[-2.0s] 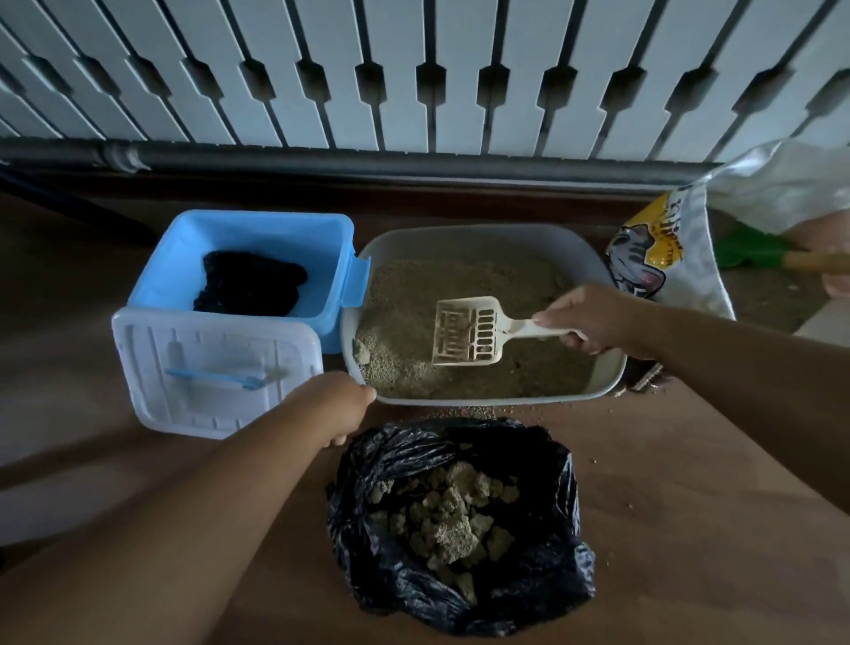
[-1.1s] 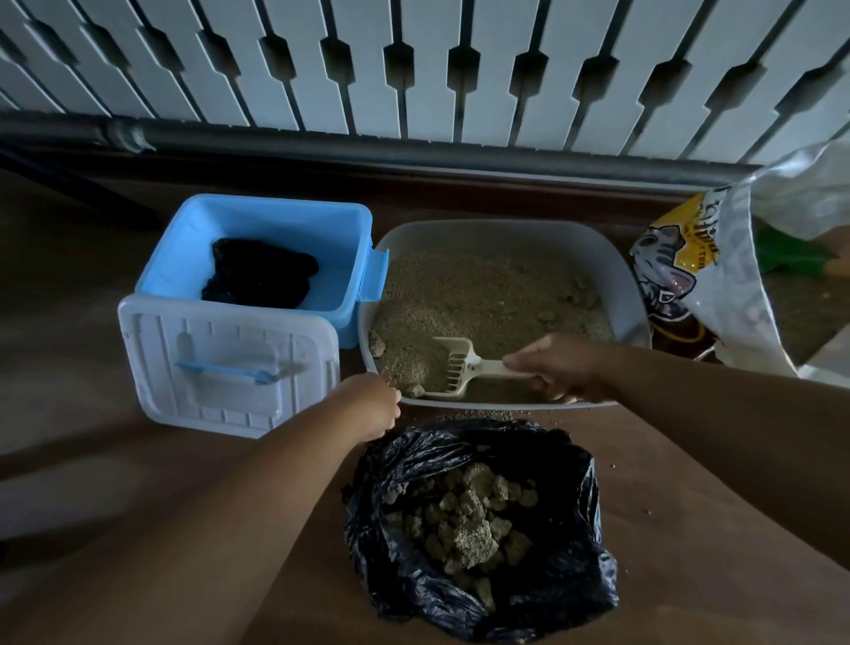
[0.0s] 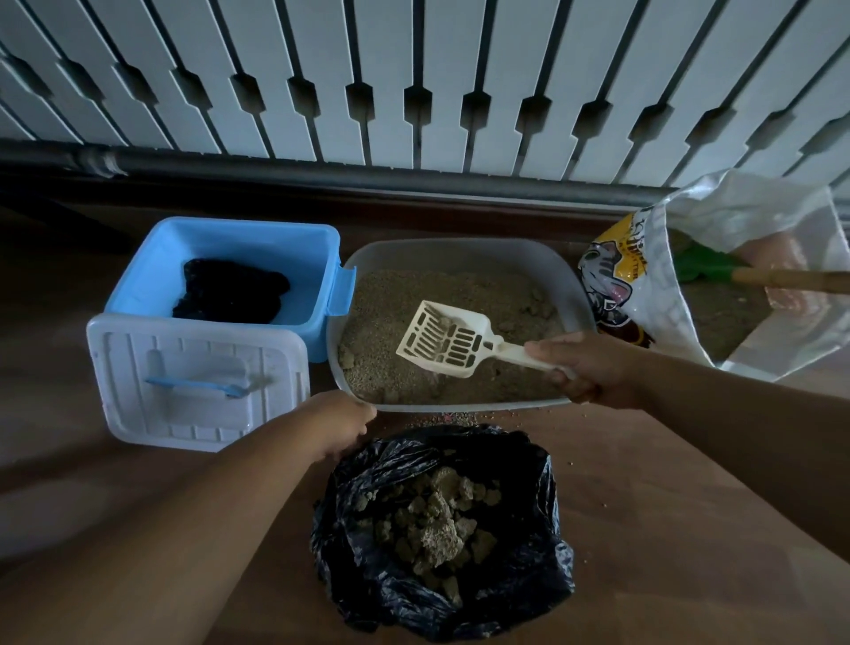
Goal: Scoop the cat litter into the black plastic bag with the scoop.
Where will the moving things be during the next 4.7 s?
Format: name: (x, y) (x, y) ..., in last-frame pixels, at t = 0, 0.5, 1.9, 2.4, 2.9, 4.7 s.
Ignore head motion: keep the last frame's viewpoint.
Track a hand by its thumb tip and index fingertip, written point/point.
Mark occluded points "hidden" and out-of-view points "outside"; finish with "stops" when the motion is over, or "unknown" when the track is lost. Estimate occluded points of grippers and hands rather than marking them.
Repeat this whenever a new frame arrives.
white slotted litter scoop: (467, 342) (478, 392) (417, 365) (417, 341) (383, 338) (472, 463)
left hand: (376, 405)/(368, 431) (378, 458)/(362, 438) unknown
right hand: (527, 350)/(519, 364) (542, 368)/(563, 390) (456, 352)/(460, 366) (465, 334)/(465, 347) (415, 310)/(429, 326) (513, 426)/(536, 432)

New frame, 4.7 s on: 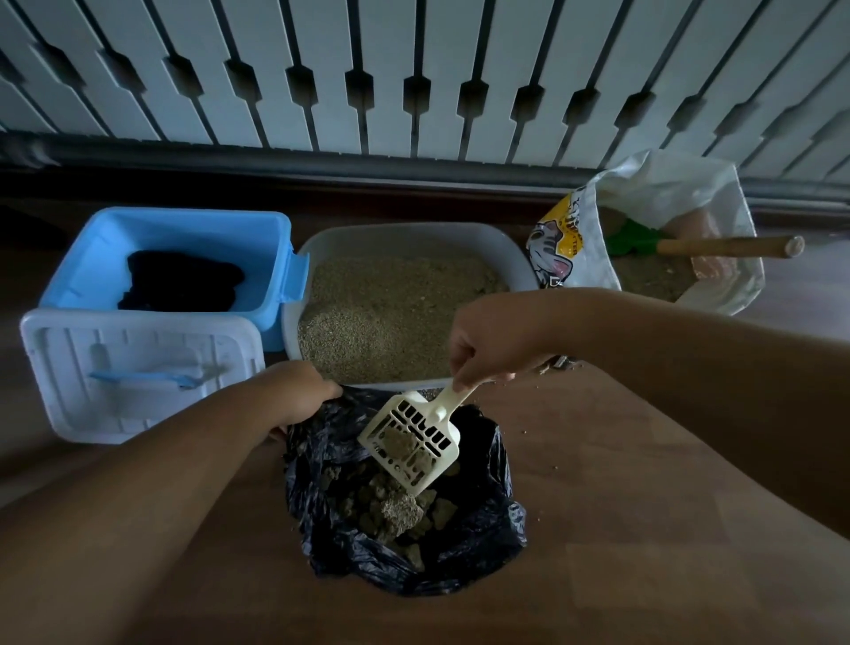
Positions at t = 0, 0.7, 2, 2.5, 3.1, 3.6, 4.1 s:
white slotted litter scoop: (421, 430) (421, 318) (478, 251) (479, 292) (475, 323) (403, 350) (431, 330)
black plastic bag of litter clumps: (404, 497) (406, 481) (404, 463) (404, 471) (406, 478) stops
left hand: (339, 388)/(318, 403) (352, 353)/(327, 362) (367, 354)/(367, 330) (361, 351)/(362, 334) (342, 363)/(343, 360) (338, 368)/(338, 360) (343, 350)/(329, 350)
right hand: (458, 392)/(480, 397) (462, 292)/(481, 308) (513, 252)/(508, 254) (505, 265)/(507, 275) (498, 296)/(517, 306) (437, 347)/(443, 359) (488, 328)/(493, 344)

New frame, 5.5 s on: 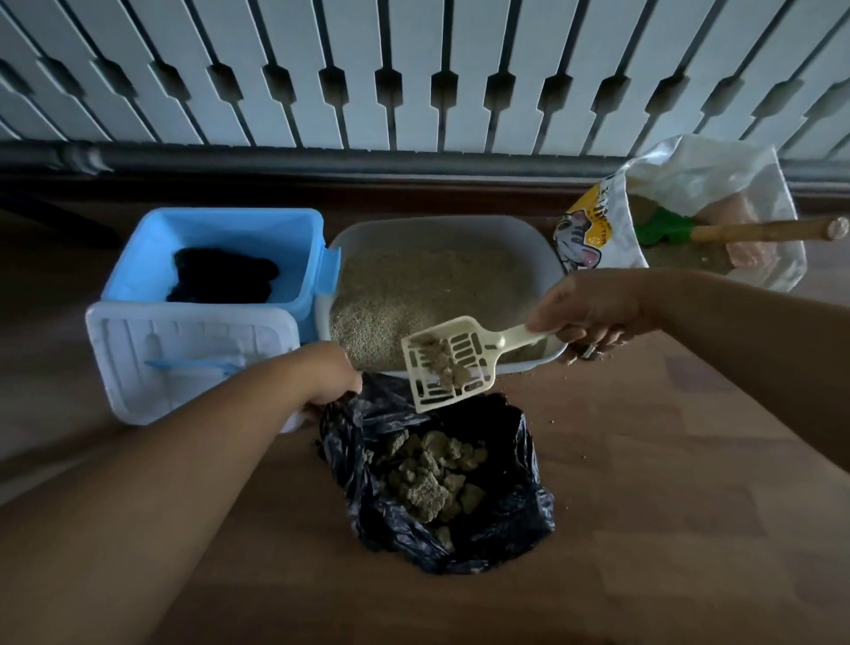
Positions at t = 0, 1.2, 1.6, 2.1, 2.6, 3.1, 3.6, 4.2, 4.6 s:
white slotted litter scoop: (469, 355) (495, 297) (515, 274) (500, 316) (436, 339) (439, 305) (486, 311) (421, 341) (427, 323)
black plastic bag of litter clumps: (436, 476) (433, 469) (435, 461) stops
left hand: (357, 387)/(347, 390) (360, 366)/(342, 390) (376, 346)/(359, 364) (375, 355)/(359, 370) (374, 352)/(366, 365) (374, 360)/(364, 373) (366, 368)/(356, 376) (359, 362)/(352, 371) (360, 356)/(355, 367)
right hand: (528, 331)/(567, 339) (523, 274)/(543, 286) (532, 249)/(545, 250) (509, 283)/(535, 288) (467, 328)/(473, 344) (496, 302)/(499, 322) (521, 292)/(539, 307) (448, 329)/(459, 343) (470, 314)/(472, 329)

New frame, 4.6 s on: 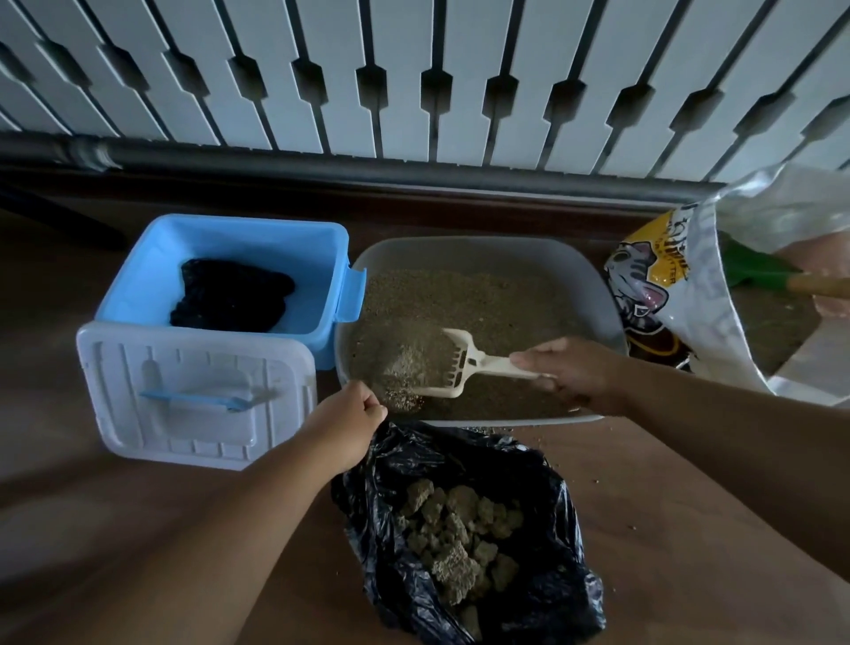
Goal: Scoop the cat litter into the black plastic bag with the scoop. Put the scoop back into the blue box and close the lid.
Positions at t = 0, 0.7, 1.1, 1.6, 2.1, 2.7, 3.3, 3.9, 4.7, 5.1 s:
white slotted litter scoop: (460, 364) (515, 325) (515, 342) (499, 455) (497, 463) (407, 296) (266, 306) (269, 317) hidden hidden
black plastic bag of litter clumps: (467, 532) (464, 530) (463, 532) (465, 544) (464, 544) (463, 536) (443, 497) stops
white box lid with blue handle: (197, 395) (197, 395) (197, 395) (197, 395) (197, 395) (197, 395) (197, 395) (202, 401) (198, 300) (228, 294)
left hand: (382, 401)/(375, 412) (377, 394)/(373, 415) (374, 392)/(372, 402) (374, 396)/(373, 400) (382, 400)/(379, 406) (340, 402)/(346, 410) (233, 328)/(226, 341) (190, 391)/(188, 430) (184, 280)/(210, 298) (246, 278)/(250, 282)
right hand: (510, 358)/(510, 373) (587, 337)/(590, 364) (585, 345)/(586, 368) (558, 406)/(587, 427) (534, 416)/(562, 421) (488, 305)/(478, 323) (301, 302)/(308, 320) (318, 323)/(321, 301) (312, 333)/(311, 323) (336, 317)/(340, 318)

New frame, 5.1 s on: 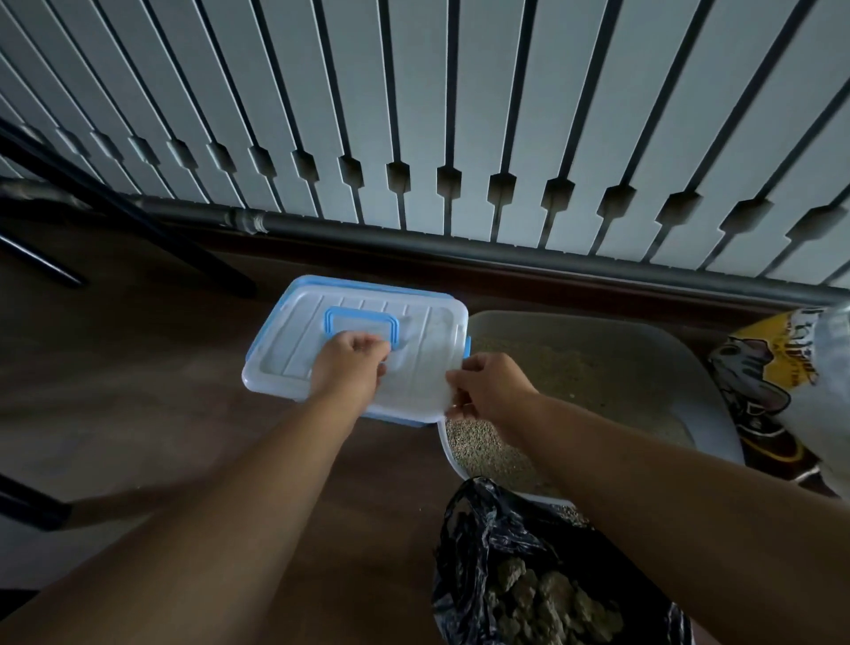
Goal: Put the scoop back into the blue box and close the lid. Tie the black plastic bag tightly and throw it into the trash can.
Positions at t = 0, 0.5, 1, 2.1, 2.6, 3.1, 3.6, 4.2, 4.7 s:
black plastic bag of litter clumps: (547, 576) (547, 576) (547, 576) outside hidden hidden hidden hidden hidden
white box lid with blue handle: (359, 348) (354, 335) (369, 315) stops
left hand: (382, 338)/(382, 341) (402, 396)/(387, 342) (508, 449)/(479, 448) outside/(495, 592) unknown
right hand: (453, 381)/(454, 381) (448, 384)/(441, 333) (510, 438)/(523, 444) outside unknown

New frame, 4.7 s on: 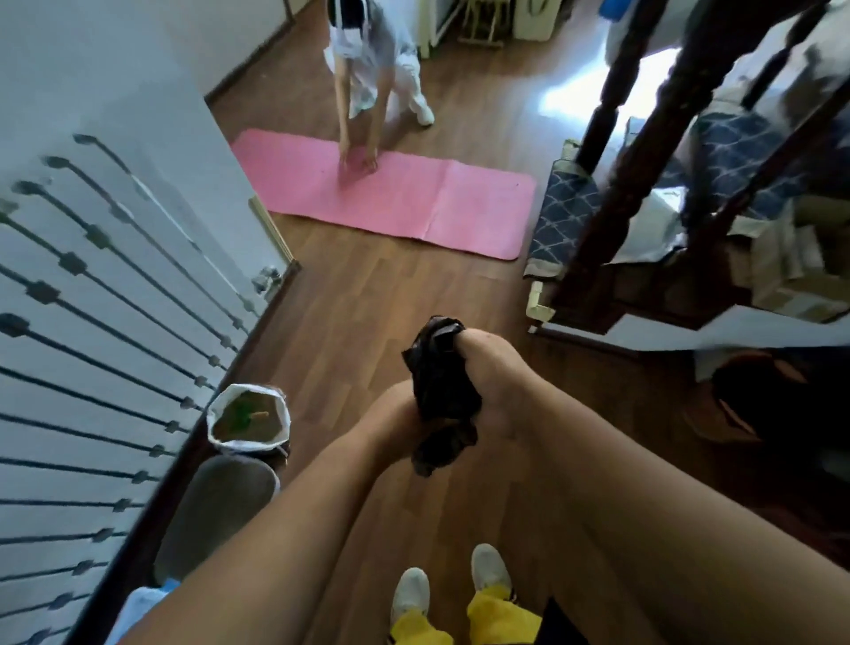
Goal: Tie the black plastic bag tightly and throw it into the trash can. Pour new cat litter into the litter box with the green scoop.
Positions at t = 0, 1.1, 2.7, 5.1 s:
black plastic bag of litter clumps: (441, 395) (741, 468) outside hidden
left hand: (450, 417)/(448, 397) (743, 433)/(746, 432) outside unknown
right hand: (436, 339)/(421, 349) (765, 471)/(756, 477) outside (792, 236)/(768, 247)

